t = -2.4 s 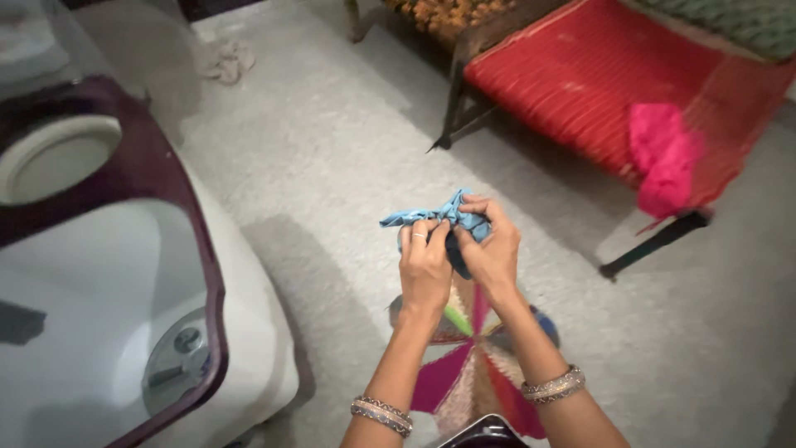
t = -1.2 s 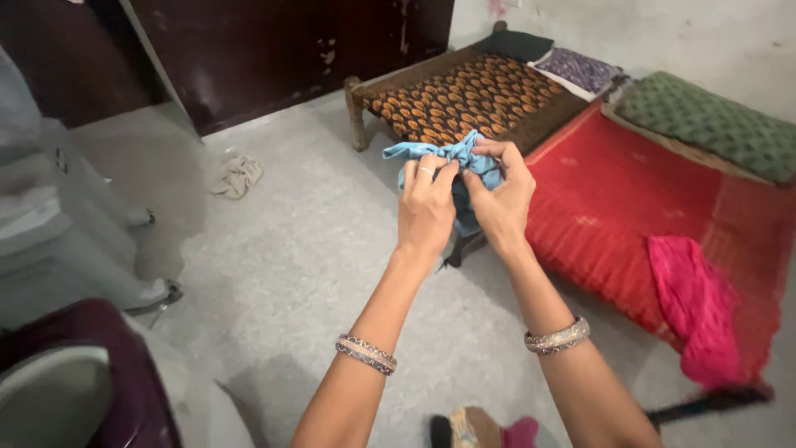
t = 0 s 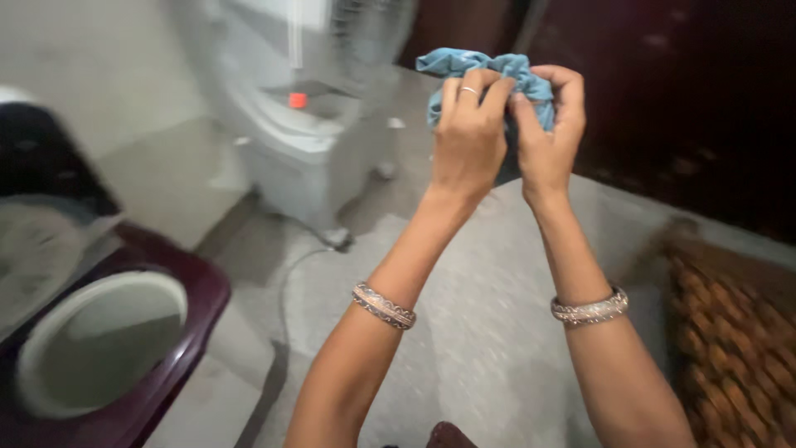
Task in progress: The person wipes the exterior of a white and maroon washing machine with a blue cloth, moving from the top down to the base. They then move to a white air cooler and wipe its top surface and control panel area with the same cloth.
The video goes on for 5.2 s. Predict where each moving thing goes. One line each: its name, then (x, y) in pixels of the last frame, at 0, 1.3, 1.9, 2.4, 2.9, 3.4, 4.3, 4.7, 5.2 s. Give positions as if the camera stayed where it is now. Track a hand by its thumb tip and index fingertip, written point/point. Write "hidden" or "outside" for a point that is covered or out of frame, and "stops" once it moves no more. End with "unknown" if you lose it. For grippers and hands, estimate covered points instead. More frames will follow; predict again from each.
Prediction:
blue cloth: (504, 90) outside outside outside outside outside outside outside outside
left hand: (503, 103)/(511, 80) outside outside outside outside outside outside outside outside
right hand: (519, 96)/(535, 76) outside outside outside outside outside outside outside outside

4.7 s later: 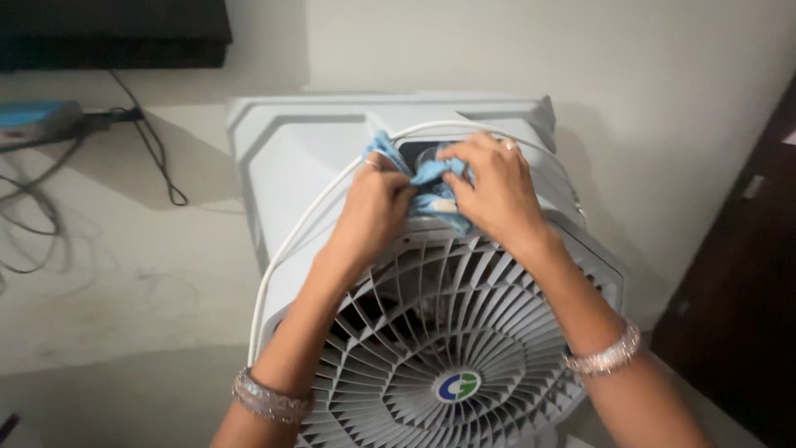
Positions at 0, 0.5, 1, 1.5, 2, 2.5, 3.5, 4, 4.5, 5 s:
blue cloth: (428, 182) (437, 171) (439, 172) (446, 185) (528, 179) (549, 167) (503, 133) (516, 134) (517, 145) (514, 147)
left hand: (409, 192)/(410, 186) (400, 174)/(406, 147) (402, 174)/(402, 158) (402, 179)/(397, 150) (498, 197)/(484, 167) (501, 130)/(487, 125) (454, 185)/(439, 135) (457, 181)/(435, 117) (460, 185)/(449, 134) (465, 182)/(458, 138)
right hand: (446, 179)/(442, 159) (447, 166)/(457, 136) (443, 152)/(444, 128) (449, 176)/(449, 146) (518, 168)/(516, 139) (546, 184)/(547, 136) (498, 134)/(479, 114) (519, 133)/(501, 114) (525, 145)/(513, 127) (525, 142)/(500, 128)

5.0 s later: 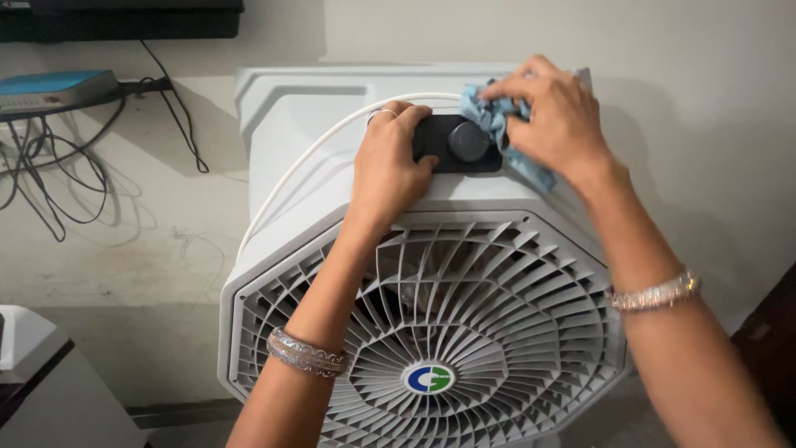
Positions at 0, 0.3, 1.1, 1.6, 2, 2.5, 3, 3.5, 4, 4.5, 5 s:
blue cloth: (500, 124) (516, 172) (510, 188) (467, 195) (470, 197) (450, 196) (422, 195) (414, 193) (409, 203) (406, 204) (392, 204)
left hand: (433, 161)/(426, 111) (437, 155)/(426, 111) (376, 106)/(388, 118) (345, 115)/(375, 109) (336, 107)/(372, 106) (343, 115)/(372, 107) (346, 114)/(375, 107) (331, 106)/(372, 107) (337, 107)/(375, 108) (347, 122)/(368, 106) (347, 118)/(371, 108)
right hand: (514, 118)/(484, 101) (515, 173)/(510, 159) (488, 188)/(486, 162) (436, 192)/(435, 165) (443, 193)/(443, 165) (429, 196)/(430, 168) (398, 190)/(399, 160) (387, 182)/(386, 153) (382, 175)/(372, 150) (379, 175)/(374, 151) (374, 175)/(360, 146)

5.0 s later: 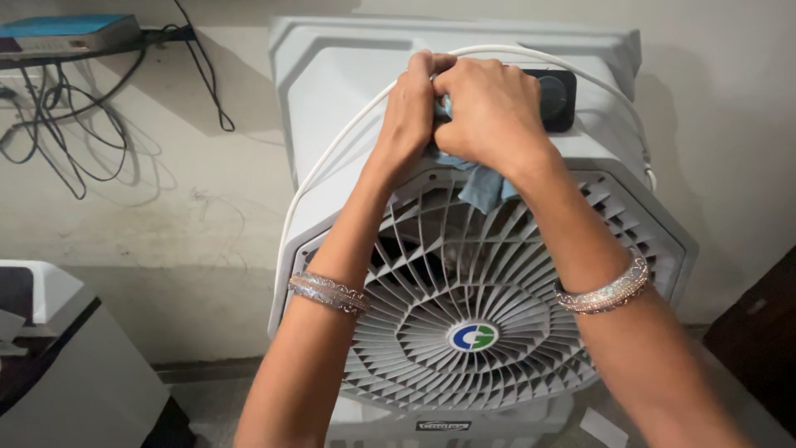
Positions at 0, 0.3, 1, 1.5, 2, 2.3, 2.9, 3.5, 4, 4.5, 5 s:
blue cloth: (466, 162) (541, 158) (493, 152) (641, 159) (639, 145) (610, 126) (601, 29) (534, 54) (521, 59) (513, 56) (497, 52)
white power cord: (460, 51) (460, 51) (460, 51) (460, 51) (460, 51) (460, 51) (510, 54) (507, 96) (492, 128) stops
left hand: (427, 69)/(446, 59) (431, 82)/(442, 60) (434, 77)/(445, 61) (542, 88)/(530, 74) (553, 81)/(544, 69) (559, 81)/(551, 68) (510, 31)/(499, 46) (505, 46)/(492, 53) (482, 74)/(435, 29) (489, 76)/(428, 23) (493, 76)/(414, 26)
right hand: (452, 130)/(435, 99) (506, 149)/(513, 113) (467, 138)/(473, 109) (601, 141)/(594, 124) (611, 133)/(601, 115) (591, 108)/(585, 88) (587, 6)/outside (518, 62)/(508, 40) (513, 65)/(500, 44) (504, 61)/(491, 41) (480, 58)/(467, 42)

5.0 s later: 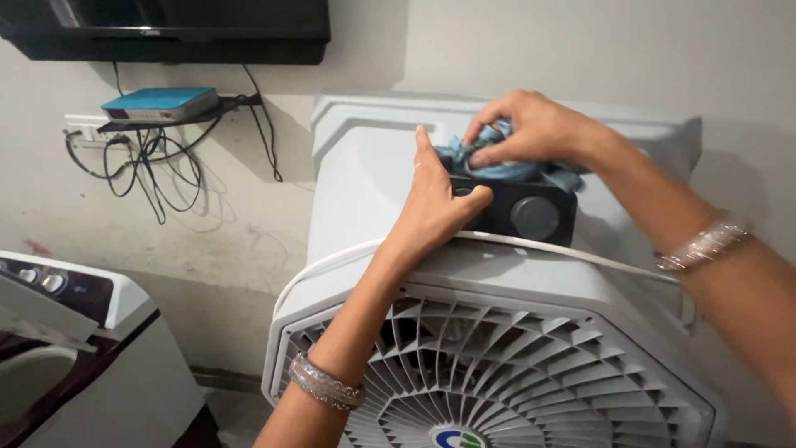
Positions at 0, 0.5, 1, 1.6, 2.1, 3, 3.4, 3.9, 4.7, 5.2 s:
blue cloth: (500, 162) (479, 144) (482, 146) (503, 137) (501, 131) (501, 129) (498, 131) (494, 112) (487, 114) (485, 109)
left hand: (485, 193)/(418, 133) (486, 192)/(405, 131) (489, 192)/(412, 132) (506, 171)/(440, 120) (508, 177)/(448, 121) (506, 173)/(454, 121) (483, 160)/(439, 126) (480, 147)/(446, 125) (469, 147)/(439, 123) (463, 146)/(437, 120)
right hand: (480, 168)/(472, 148) (459, 151)/(458, 130) (462, 149)/(462, 127) (480, 139)/(480, 118) (484, 133)/(482, 116) (482, 131)/(476, 115) (484, 136)/(478, 120) (481, 117)/(476, 103) (474, 116)/(467, 103) (473, 112)/(466, 99)

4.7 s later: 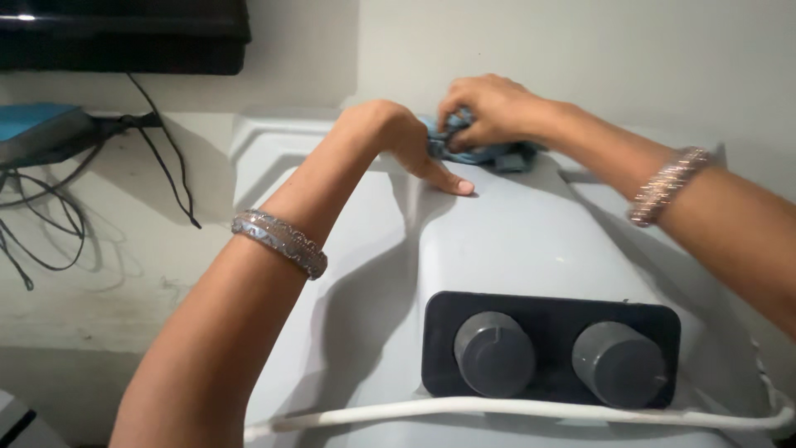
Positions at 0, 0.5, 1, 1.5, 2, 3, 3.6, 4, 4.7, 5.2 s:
blue cloth: (475, 147) (472, 140) (477, 122) (489, 116) (512, 122) (579, 130) (570, 132) (601, 129) (585, 150) (605, 150)
left hand: (462, 203)/(409, 159) (452, 201)/(406, 155) (447, 190)/(400, 160) (444, 188)/(397, 145) (446, 188)/(396, 125) (509, 188)/(455, 158) (504, 191)/(453, 150) (506, 189)/(459, 146) (501, 187)/(498, 122) (528, 188)/(516, 131)
right hand: (457, 150)/(446, 132) (457, 145)/(444, 127) (450, 119)/(444, 102) (465, 116)/(463, 98) (483, 122)/(479, 102) (545, 123)/(545, 102) (541, 126)/(542, 104) (574, 124)/(577, 103) (573, 155)/(567, 134) (592, 157)/(584, 133)

